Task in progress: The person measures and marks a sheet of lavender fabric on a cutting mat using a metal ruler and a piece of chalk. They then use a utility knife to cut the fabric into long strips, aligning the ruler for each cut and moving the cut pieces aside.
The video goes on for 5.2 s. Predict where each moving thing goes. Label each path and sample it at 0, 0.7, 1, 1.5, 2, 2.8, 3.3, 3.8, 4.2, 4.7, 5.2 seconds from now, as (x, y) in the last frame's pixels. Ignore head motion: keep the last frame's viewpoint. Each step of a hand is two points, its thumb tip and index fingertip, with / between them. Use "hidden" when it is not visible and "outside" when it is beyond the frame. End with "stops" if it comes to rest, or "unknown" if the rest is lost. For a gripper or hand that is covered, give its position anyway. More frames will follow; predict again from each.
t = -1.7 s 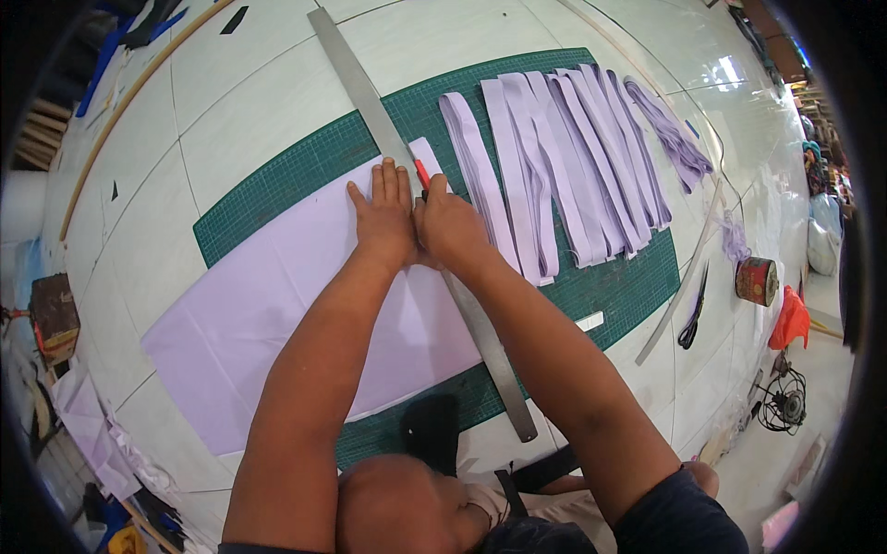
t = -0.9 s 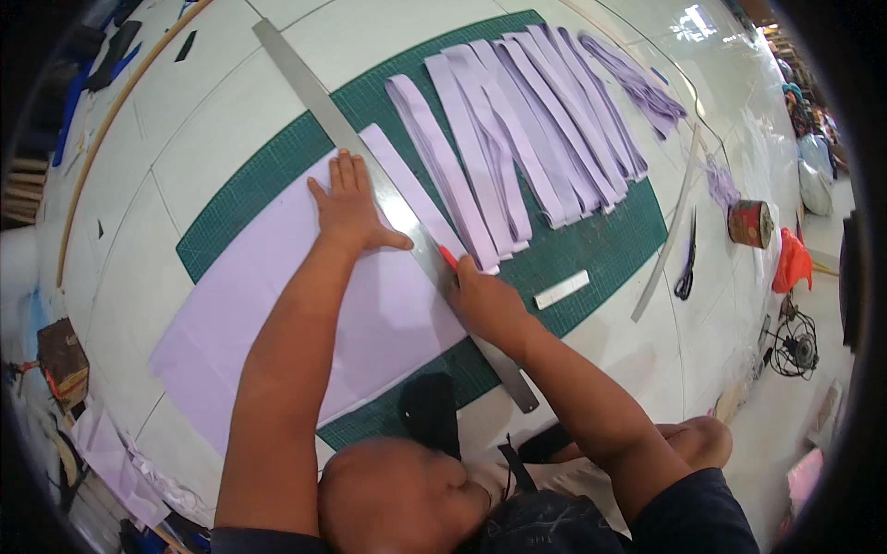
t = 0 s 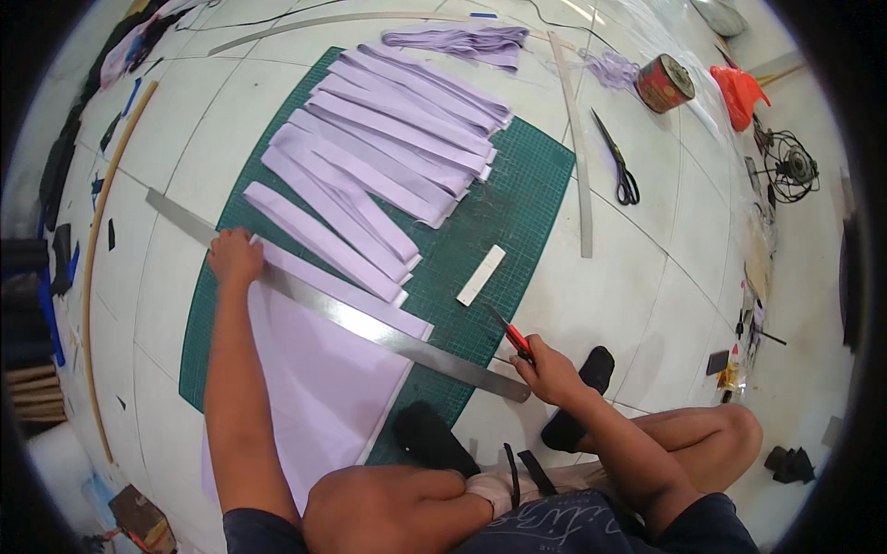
long metal ruler: (327, 305) (310, 304) (316, 300) (318, 299) (317, 305) (322, 313) (303, 302) (286, 301) (284, 299) (291, 306) (323, 320)
red utility knife: (514, 337) (480, 359) (444, 369) (447, 374) (452, 380) (508, 234) (370, 181) (282, 181) (282, 184) (286, 169) (473, 267)
small white measuring stick: (481, 276) (481, 276) (481, 276) (481, 276) (481, 276) (473, 284) (304, 257) (246, 250) (245, 248) (231, 249) (423, 326)
lavender fabric strip: (340, 287) (304, 257) stops
left hand: (256, 245)/(244, 237) (234, 224)/(210, 221) (260, 290)/(240, 280) (265, 288)/(245, 279) (267, 288)/(246, 279) (278, 291)/(247, 279) (273, 292)/(251, 278) (273, 296)/(254, 283) (273, 297)/(254, 284) (273, 296)/(254, 283) (291, 300)/(247, 280)
right hand: (515, 360)/(528, 353) (480, 376)/(495, 365) (448, 383)/(458, 364) (453, 388)/(454, 365) (457, 395)/(458, 373) (488, 258)/(503, 245) (341, 212)/(354, 204) (270, 214)/(282, 205) (270, 214)/(282, 207) (267, 207)/(282, 201) (447, 293)/(454, 285)

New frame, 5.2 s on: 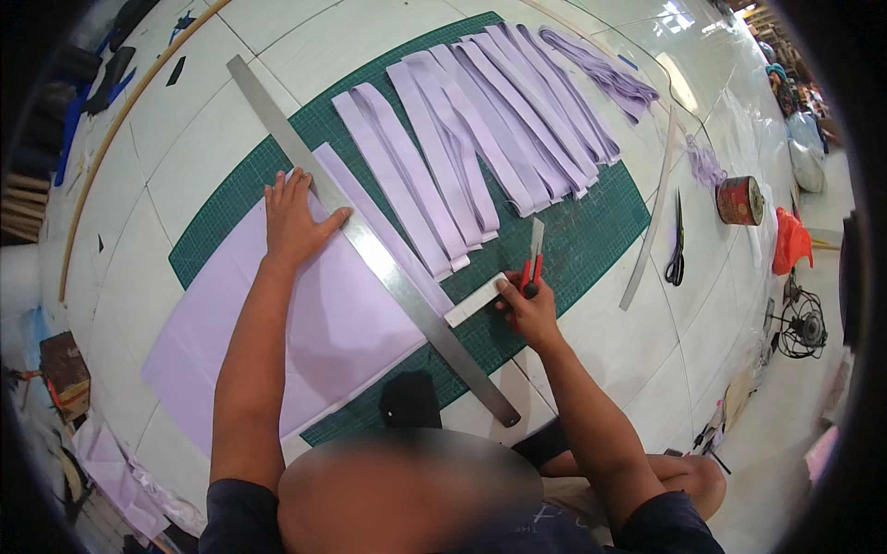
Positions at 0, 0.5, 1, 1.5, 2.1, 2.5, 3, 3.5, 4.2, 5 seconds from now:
long metal ruler: (371, 249) (388, 268) (387, 265) (381, 264) (349, 250) (333, 242) stops
red utility knife: (532, 269) (512, 270) (513, 270) (513, 271) (542, 234) (373, 197) (327, 171) (328, 172) (477, 357) (341, 178)
small white measuring stick: (474, 301) (464, 301) (466, 300) (466, 300) (508, 285) (516, 274) stops
left hand: (341, 215)/(304, 175) (342, 247)/(299, 174) (342, 248)/(299, 174) (348, 249)/(299, 176) (358, 253)/(310, 184) (363, 271)/(317, 192) stops
right hand: (499, 281)/(505, 277) (486, 282)/(493, 277) (486, 283)/(493, 276) (487, 282)/(493, 275) (522, 254)/(534, 248) (373, 226)/(393, 219) (322, 193)/(345, 186) (324, 192)/(346, 190) (481, 379)/(496, 370) (336, 204)/(357, 200)

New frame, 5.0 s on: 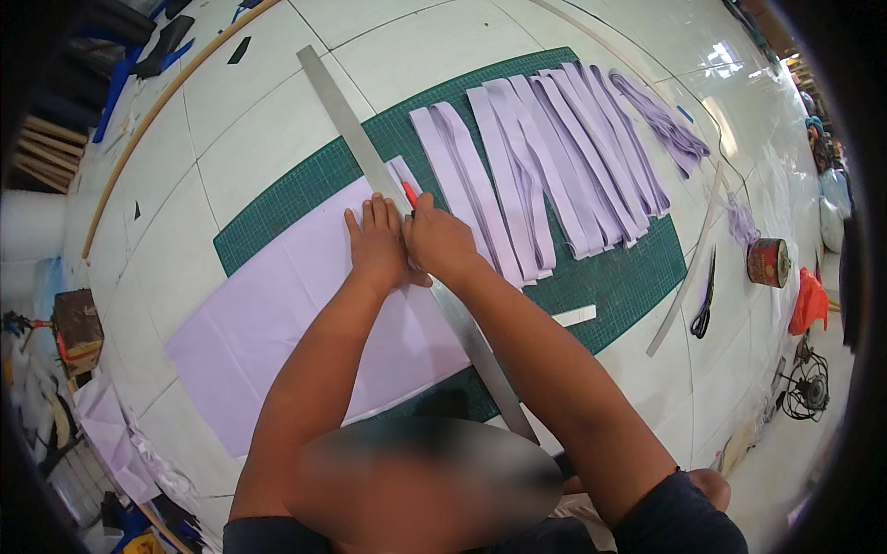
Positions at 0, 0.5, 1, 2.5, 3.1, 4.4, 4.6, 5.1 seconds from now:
red utility knife: (410, 194) (395, 180) (505, 372) (467, 308) (502, 310) (519, 387) (524, 381) (394, 185)
right hand: (403, 219)/(422, 219) (388, 204)/(410, 202) (505, 395)/(520, 387) (471, 333)/(484, 324) (501, 341)/(520, 332) (518, 411)/(532, 401) (522, 402)/(537, 391) (388, 208)/(412, 209)

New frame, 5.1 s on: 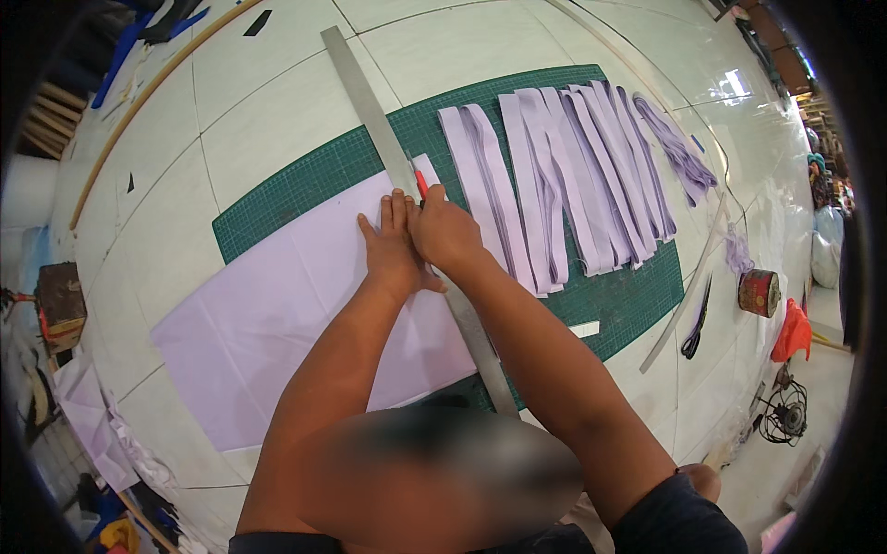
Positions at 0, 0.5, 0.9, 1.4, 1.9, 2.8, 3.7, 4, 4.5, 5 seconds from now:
red utility knife: (421, 183) (427, 183) (507, 374) (476, 251) (424, 192) (499, 355) (423, 188) (422, 180) (503, 371) (557, 387)
lavender fabric strip: (425, 168) (425, 168) (425, 168) (425, 168) (425, 168) (425, 168) (425, 168) (425, 168) (425, 168) (455, 257)
left hand: (435, 288)/(411, 199) (440, 290)/(412, 199) (435, 287)/(406, 196) (437, 290)/(405, 198) (438, 291)/(410, 199) (434, 287)/(403, 194) (438, 292)/(411, 200) (438, 293)/(409, 199) (436, 289)/(402, 195) (423, 183)/(397, 157)
right hand: (414, 206)/(437, 210) (420, 212)/(440, 211) (507, 391)/(521, 386) (473, 284)/(491, 278) (419, 216)/(437, 216) (501, 376)/(513, 369) (418, 210)/(436, 210) (417, 204)/(435, 207) (504, 391)/(515, 385) (546, 408)/(558, 407)

